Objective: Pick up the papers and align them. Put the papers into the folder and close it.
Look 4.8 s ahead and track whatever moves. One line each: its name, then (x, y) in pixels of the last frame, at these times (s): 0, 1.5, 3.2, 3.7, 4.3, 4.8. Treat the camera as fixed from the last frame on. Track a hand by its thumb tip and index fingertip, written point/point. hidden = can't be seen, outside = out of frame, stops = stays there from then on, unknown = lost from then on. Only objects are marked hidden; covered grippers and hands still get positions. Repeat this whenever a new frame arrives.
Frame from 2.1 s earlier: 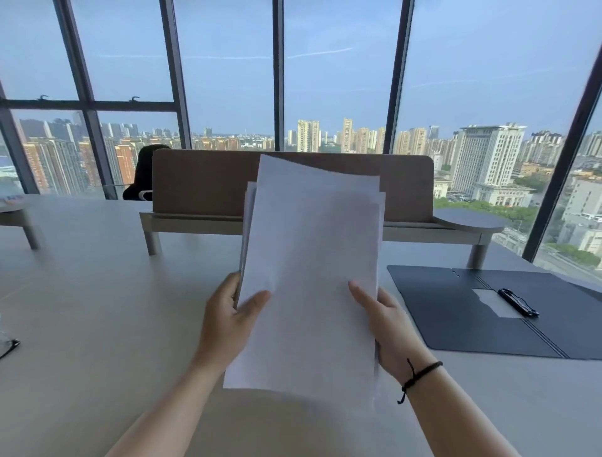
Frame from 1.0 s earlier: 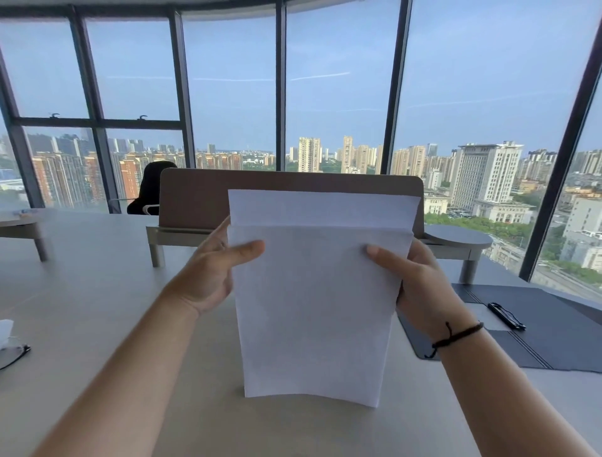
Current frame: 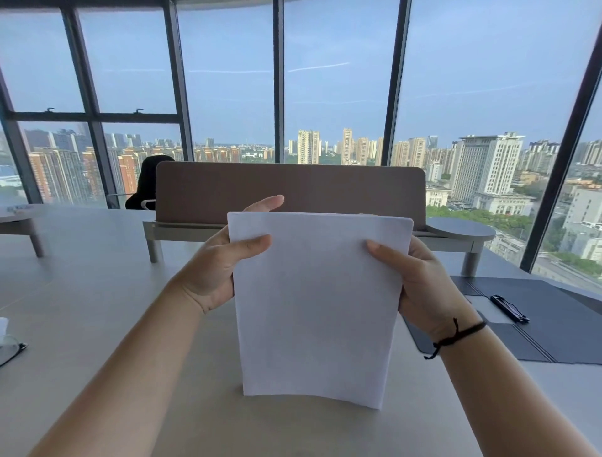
stack of white papers: (316, 307) (314, 290) (417, 290) (329, 310) (304, 313) (316, 326)
black clip folder: (508, 318) (508, 318) hidden hidden (279, 364) (279, 364)
left hand: (274, 238)/(284, 208) (286, 342)/(285, 329) unknown
right hand: (371, 248)/(359, 227) (328, 354)/(329, 350) (451, 322)/(449, 334) (356, 343)/(355, 360) (332, 335)/(338, 359) (353, 336)/(341, 344)

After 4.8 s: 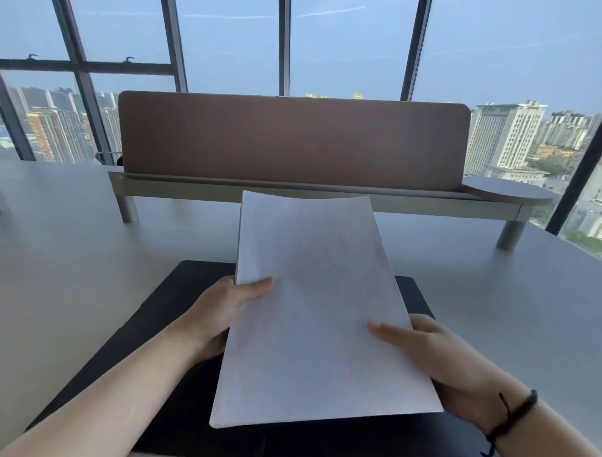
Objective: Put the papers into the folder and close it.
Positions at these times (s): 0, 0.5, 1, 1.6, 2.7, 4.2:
stack of white papers: (317, 311) (353, 341) (379, 335) (376, 336) (351, 349) (348, 353)
black clip folder: (254, 367) (254, 367) (254, 367) (258, 364) (255, 363) (253, 352)
left hand: (274, 285)/(286, 290) (285, 286)/(302, 308) (302, 318)/(280, 316) (270, 312)/(265, 333) (285, 318)/(269, 336) (292, 308)/(259, 317)
right hand: (371, 330)/(352, 339) (403, 323)/(391, 333) (427, 324)/(416, 335) (422, 324)/(413, 335) (400, 327)/(390, 336) (361, 363)/(353, 314)

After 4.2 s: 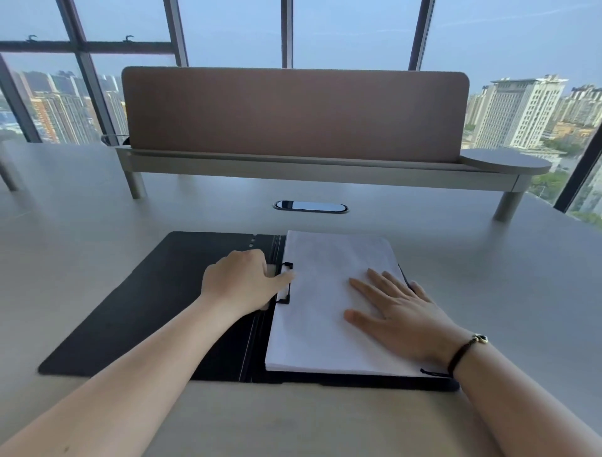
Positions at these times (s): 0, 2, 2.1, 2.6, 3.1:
stack of white papers: (340, 303) (407, 376) (407, 376) hidden hidden
black clip folder: (256, 306) (359, 311) (359, 311) (345, 315) (410, 312)
left hand: (290, 268)/(261, 277) (324, 286)/(317, 260) (327, 289)/(317, 262) (325, 292)/(316, 274) (397, 311)/(376, 278)
right hand: (351, 310)/(348, 274) (420, 317)/(421, 317) (435, 299)/(422, 297) (346, 319)/(351, 292) (402, 303)/(428, 321)

